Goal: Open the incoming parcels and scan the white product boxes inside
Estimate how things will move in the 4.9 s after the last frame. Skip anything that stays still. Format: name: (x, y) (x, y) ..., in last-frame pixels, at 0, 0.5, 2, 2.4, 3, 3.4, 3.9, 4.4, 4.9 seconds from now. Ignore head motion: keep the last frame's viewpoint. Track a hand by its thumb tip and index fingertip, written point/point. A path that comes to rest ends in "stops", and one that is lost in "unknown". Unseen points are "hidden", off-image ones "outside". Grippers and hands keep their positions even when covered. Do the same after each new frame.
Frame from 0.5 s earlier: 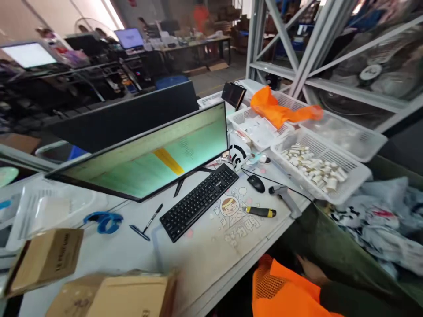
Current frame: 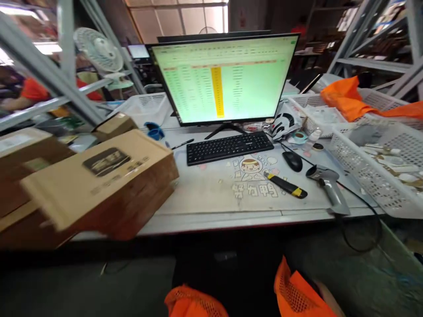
brown cardboard parcel with dark logo: hidden (119, 186) (193, 183) (214, 179) (206, 177) (173, 203) (192, 194) (193, 194) (183, 192)
gray handheld barcode scanner: (329, 186) (327, 179) (338, 186) (325, 177) (295, 218) (326, 185) (333, 181) stops
black and yellow utility knife: (286, 185) (286, 185) (286, 185) (286, 185) (286, 185) (286, 185) (282, 181) (277, 177) (273, 173)

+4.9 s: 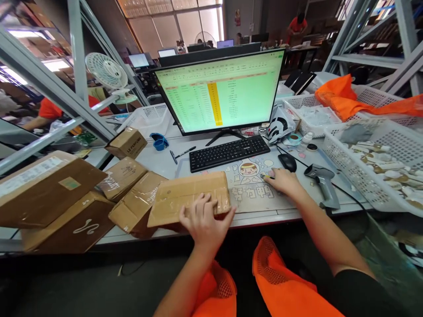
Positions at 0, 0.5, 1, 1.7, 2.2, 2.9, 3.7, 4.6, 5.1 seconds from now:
brown cardboard parcel with dark logo: (190, 201) (191, 204) (188, 204) (189, 201) (210, 205) (207, 204) (219, 201) (222, 202) (224, 201)
black and yellow utility knife: (270, 177) (239, 223) (223, 230) (282, 203) (263, 227) (269, 184) (216, 193) (264, 193) (278, 178)
left hand: (233, 208)/(218, 205) (203, 233)/(199, 224) (205, 233)/(199, 225) (168, 230)/(163, 221) (170, 194)/(178, 188) (231, 232)/(221, 234) (237, 212)/(224, 199) (237, 214)/(225, 204) (222, 190)/(226, 169)
right hand: (264, 177)/(271, 172) (244, 228)/(238, 213) (227, 234)/(223, 219) (279, 204)/(280, 194) (266, 229)/(261, 216) (270, 191)/(265, 179) (219, 194)/(224, 192) (280, 201)/(278, 202) (277, 177)/(278, 174)

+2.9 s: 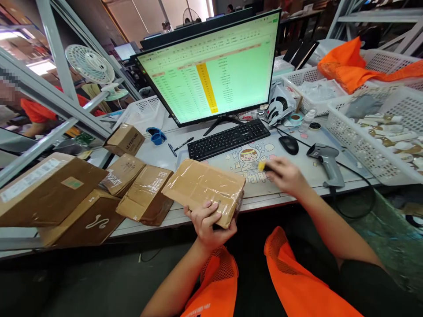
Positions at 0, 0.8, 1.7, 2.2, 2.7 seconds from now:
brown cardboard parcel with dark logo: (205, 191) (217, 188) (220, 189) (223, 188) (221, 184)
black and yellow utility knife: (268, 166) (214, 179) (263, 175) (278, 160) (286, 170)
left hand: (232, 216)/(221, 219) (236, 197)/(222, 185) (236, 199)/(224, 190) (220, 176)/(223, 156) (215, 150)/(220, 149)
right hand: (269, 173)/(264, 162) (216, 181)/(221, 179) (279, 182)/(278, 184) (277, 159)/(278, 156) (247, 186)/(251, 161)

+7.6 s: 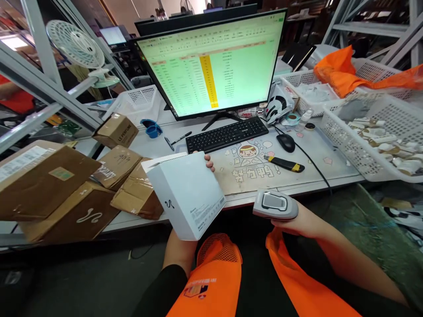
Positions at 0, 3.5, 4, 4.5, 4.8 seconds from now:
brown parcel with white beauty lettering: (137, 194) (205, 195) (206, 198) (167, 195) (175, 182)
gray handheld barcode scanner: (276, 207) (320, 194) (283, 175) (318, 156) (319, 159)
left hand: (199, 156)/(207, 159) (195, 222)/(213, 224) (192, 225)/(214, 240) (158, 215)/(132, 193) (159, 194)/(149, 178)
right hand: (270, 225)/(259, 202) (303, 206)/(310, 209) (283, 192)/(274, 181) (315, 153)/(320, 156) (250, 143)/(251, 136)

